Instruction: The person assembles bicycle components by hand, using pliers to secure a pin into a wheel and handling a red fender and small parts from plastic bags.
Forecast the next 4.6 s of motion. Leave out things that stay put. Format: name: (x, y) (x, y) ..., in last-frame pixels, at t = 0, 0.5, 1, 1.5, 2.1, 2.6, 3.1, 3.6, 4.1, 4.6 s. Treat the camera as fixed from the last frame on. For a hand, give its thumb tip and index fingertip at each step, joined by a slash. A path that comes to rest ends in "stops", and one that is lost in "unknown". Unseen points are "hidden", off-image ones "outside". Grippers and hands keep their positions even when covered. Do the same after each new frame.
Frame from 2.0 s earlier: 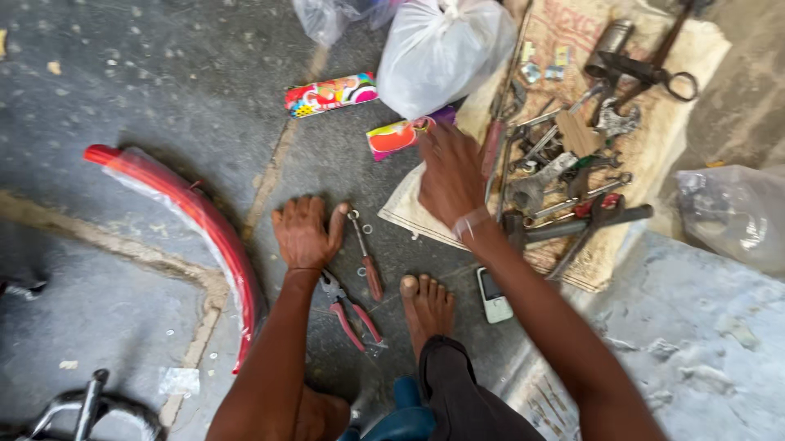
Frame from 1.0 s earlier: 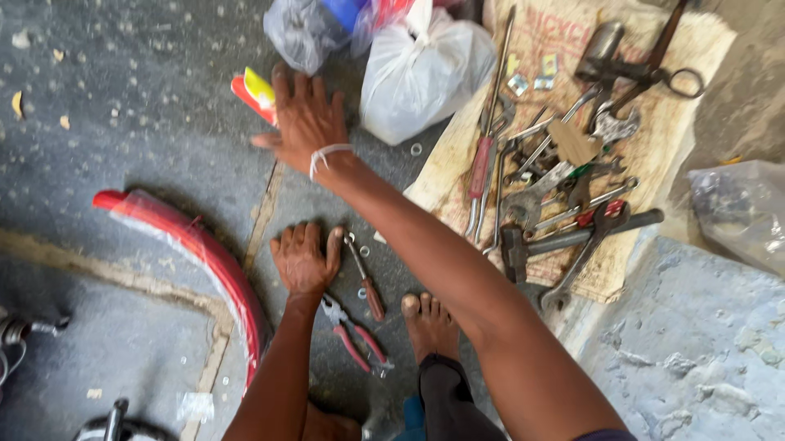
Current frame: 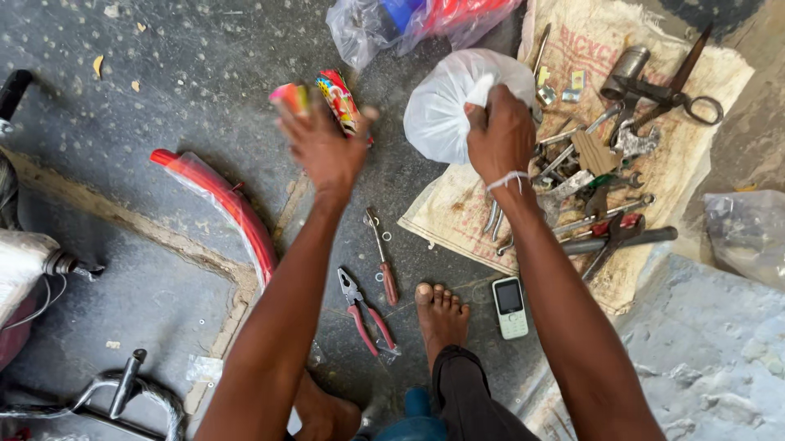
white plastic bag: (460, 104) (375, 193) (369, 192) (367, 190) (362, 187) (358, 190) (364, 185) (352, 188) (363, 193) (354, 180)
orange and purple handlebar grip: (292, 105) (248, 107) stops
multicolored patterned handlebar grip: (341, 103) (271, 86) stops
left hand: (360, 121)/(308, 88) (315, 162)/(294, 149) (367, 222)/(360, 212) (370, 225)/(383, 202) (373, 220)/(375, 194) (352, 219)/(349, 209) (349, 207)/(350, 179) (332, 209)/(328, 197) (331, 213)/(344, 178) (341, 220)/(352, 184)
right hand: (467, 104)/(485, 110) (400, 185)/(400, 170) (422, 225)/(424, 214) (403, 218)/(398, 205) (390, 217)/(380, 204) (369, 214)/(366, 205) (372, 218)/(367, 201) (364, 213)/(361, 205) (370, 225)/(361, 212) (369, 223)/(364, 212)

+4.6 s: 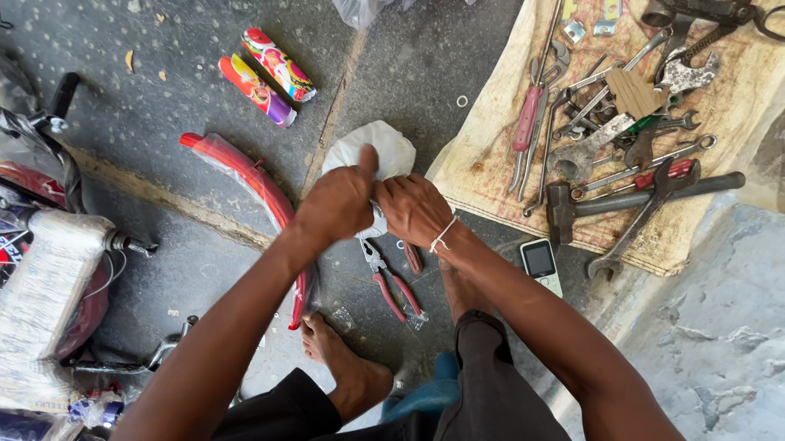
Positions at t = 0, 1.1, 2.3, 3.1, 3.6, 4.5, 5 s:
white plastic bag: (370, 159) (361, 180) (363, 182) (354, 232) (402, 94) (422, 62) (409, 60)
left hand: (359, 201)/(367, 164) (311, 183)/(308, 181) (345, 221)/(344, 206) (307, 195)/(326, 187) (323, 141)/(331, 133) (338, 49)/(353, 88) (313, 65)/(324, 66)
right hand: (392, 202)/(385, 192) (386, 204)/(382, 194) (440, 156)/(436, 131) (468, 182)/(431, 192) (482, 149)/(495, 135) outside/(516, 21) (443, 52)/(449, 51)

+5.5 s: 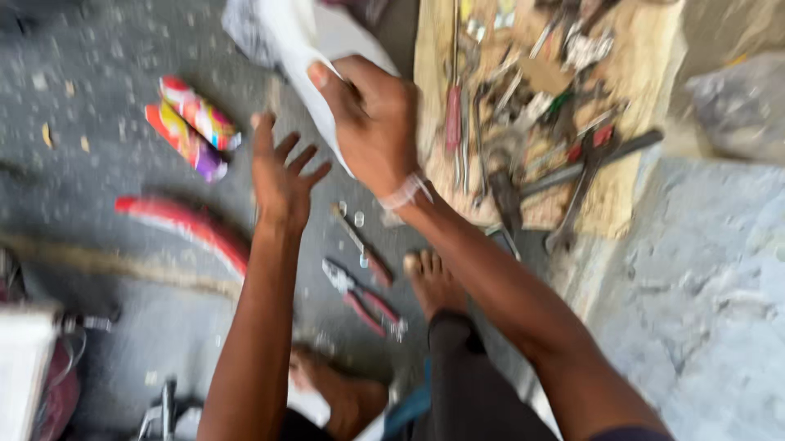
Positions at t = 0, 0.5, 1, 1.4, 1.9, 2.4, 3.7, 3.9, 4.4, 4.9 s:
white plastic bag: (321, 55) (281, 112) (312, 108) (304, 102) (261, 167) (246, 166) (275, 190) (291, 193) (278, 196) (278, 196)
clear packet of black pedals: hidden hidden hidden (243, 98) (243, 98) (243, 98) (292, 137) (313, 123) (341, 79) (341, 79)
left hand: (255, 113)/(266, 104) (268, 108)/(252, 84) (298, 82)/(246, 50) (303, 146)/(287, 130) (245, 54)/(210, 34) (201, 80)/(210, 86) (223, 121)/(232, 131) (219, 142)/(231, 150) (205, 195)/(195, 201) (246, 209)/(245, 206)
right hand: (309, 58)/(340, 86) (308, 164)/(316, 141) (375, 122)/(400, 100) (338, 132)/(356, 106) (303, 189)/(276, 163) (271, 172)/(296, 156) (319, 141)/(339, 126) (347, 119)/(359, 115) (339, 174)/(364, 146) (333, 204)/(331, 204)

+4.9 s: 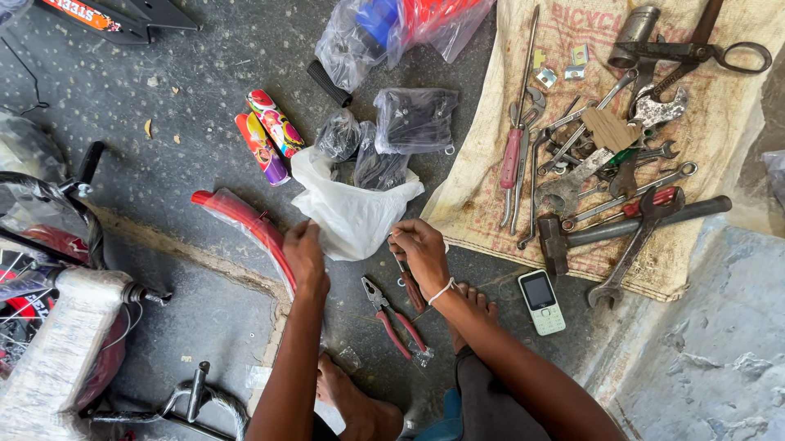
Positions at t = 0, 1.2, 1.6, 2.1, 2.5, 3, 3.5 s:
white plastic bag: (352, 214) (354, 215) (368, 166) (373, 180) (396, 167) (393, 165) (332, 164)
left hand: (313, 223)/(311, 220) (328, 221)/(329, 227) (325, 180)/(326, 188) (309, 195)/(304, 207) (313, 198)/(308, 213) (331, 167)/(332, 170) (269, 193)/(276, 184)
right hand: (396, 233)/(392, 233) (412, 223)/(410, 226) (442, 181)/(439, 180) (441, 184)/(439, 183) (443, 186)/(440, 185) (437, 195)/(443, 181) (379, 187)/(384, 172)

